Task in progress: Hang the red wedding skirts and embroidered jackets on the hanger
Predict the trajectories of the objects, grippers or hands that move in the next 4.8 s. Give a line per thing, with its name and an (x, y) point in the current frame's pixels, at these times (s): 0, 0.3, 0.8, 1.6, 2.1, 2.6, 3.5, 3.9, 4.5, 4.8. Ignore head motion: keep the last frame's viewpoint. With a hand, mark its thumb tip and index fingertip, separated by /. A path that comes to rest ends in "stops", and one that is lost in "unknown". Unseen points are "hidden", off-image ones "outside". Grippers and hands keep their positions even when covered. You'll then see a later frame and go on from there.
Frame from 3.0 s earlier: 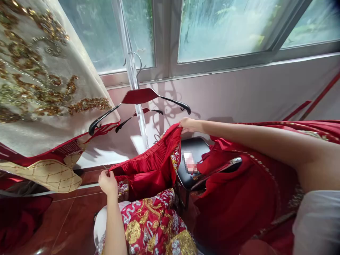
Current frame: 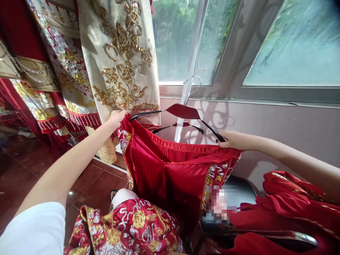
red embroidered wedding skirt: (175, 174) (174, 170) (178, 170) (186, 173) (183, 168) (175, 165) (176, 166) (179, 165) (181, 162) (179, 162)
right hand: (217, 143)/(220, 143) (216, 144)/(219, 143) (222, 141)/(227, 141) (248, 151)/(244, 150) (249, 126)/(247, 130) unknown

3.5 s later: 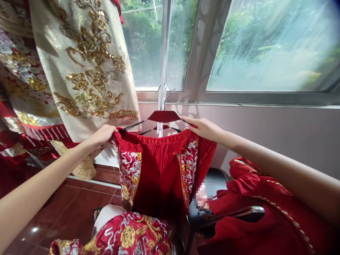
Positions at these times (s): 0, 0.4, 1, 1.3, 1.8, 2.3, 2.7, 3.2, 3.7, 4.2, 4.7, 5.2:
red embroidered wedding skirt: (160, 170) (162, 169) (164, 166) (162, 166) (165, 164) (171, 158) (165, 162) (161, 159) (166, 160) (164, 162) stops
left hand: (118, 130)/(118, 136) (140, 139)/(133, 142) (149, 122)/(145, 126) (160, 123)/(159, 116) (183, 116)/(180, 120) (187, 113)/(185, 119) (184, 112)/(182, 117) (183, 114)/(179, 121) stops
right hand: (188, 127)/(181, 117) (191, 125)/(181, 117) (193, 125)/(196, 131) (193, 123)/(194, 130) (195, 123)/(197, 127) (209, 104)/(207, 107) (186, 128)/(186, 130) (205, 132)/(204, 134) (200, 131)/(202, 129) (206, 140)/(196, 141) (187, 131)/(190, 134) (197, 116)/(201, 119)

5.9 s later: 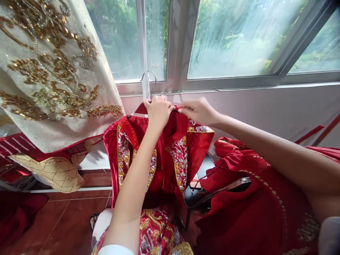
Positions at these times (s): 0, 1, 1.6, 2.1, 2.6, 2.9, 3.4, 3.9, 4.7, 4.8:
red embroidered wedding skirt: (162, 156) (155, 156) (153, 155) (153, 153) stops
left hand: (174, 105)/(171, 111) (150, 163)/(152, 160) (149, 174)/(156, 172) (155, 172)/(158, 173) (157, 171)/(158, 173) (160, 171)/(159, 170) (154, 169)/(157, 172) (154, 173)/(160, 176) (158, 174)/(158, 172) (160, 175)/(158, 173)
right hand: (178, 109)/(180, 113) (167, 154)/(166, 155) (159, 162)/(168, 166) unknown

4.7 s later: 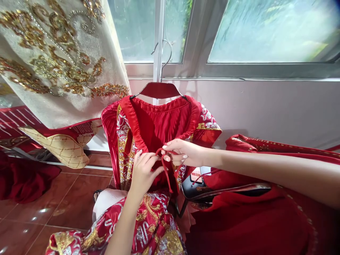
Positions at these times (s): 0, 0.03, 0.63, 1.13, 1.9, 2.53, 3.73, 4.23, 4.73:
red embroidered wedding skirt: (158, 140) (158, 139) (159, 141) (159, 141) (159, 142) (159, 143) (161, 145) (162, 150) (162, 147)
left hand: (161, 163)/(160, 161) (163, 164)/(161, 162) (150, 157)/(143, 164) (151, 167)/(156, 170) (147, 169)/(156, 167) (155, 163)/(159, 160) (148, 127)/(150, 124) (163, 147)/(166, 146) (163, 159)/(165, 152)
right hand: (163, 148)/(166, 155) (163, 148)/(165, 155) (164, 159)/(167, 162) (166, 160)/(171, 163) (167, 155)/(173, 160) (165, 155)/(175, 160) (168, 151)/(175, 154) (169, 144)/(177, 148) (169, 142)/(179, 147)

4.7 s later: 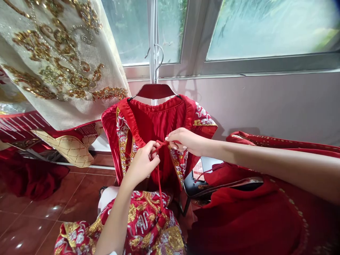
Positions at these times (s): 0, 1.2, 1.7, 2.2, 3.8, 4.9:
left hand: (160, 156)/(162, 149) (138, 149)/(146, 139) (108, 136)/(112, 137) (128, 124)/(122, 134) (126, 119)/(130, 123) (160, 110)/(156, 121)
right hand: (166, 140)/(174, 144) (170, 144)/(174, 152) (197, 130)/(206, 124) (193, 118)/(204, 120) unknown

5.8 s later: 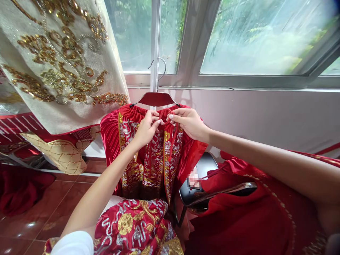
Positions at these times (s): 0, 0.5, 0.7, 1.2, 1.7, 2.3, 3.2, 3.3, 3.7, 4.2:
left hand: (161, 120)/(162, 117) (168, 120)/(169, 121) (167, 119)/(169, 120) (170, 121)/(169, 127) (167, 121)/(167, 124) (167, 123)/(166, 125) (172, 124)/(169, 125) (172, 126)/(168, 126) (164, 123)/(164, 127) (151, 122)/(150, 124)
right hand: (168, 116)/(168, 118) (171, 112)/(170, 113) (171, 112)/(171, 111) (168, 121)/(165, 117) (169, 124)/(169, 130) (170, 124)/(167, 128) (173, 126)/(170, 128) (173, 127)/(170, 129) (173, 123)/(170, 127) (171, 121)/(177, 120)

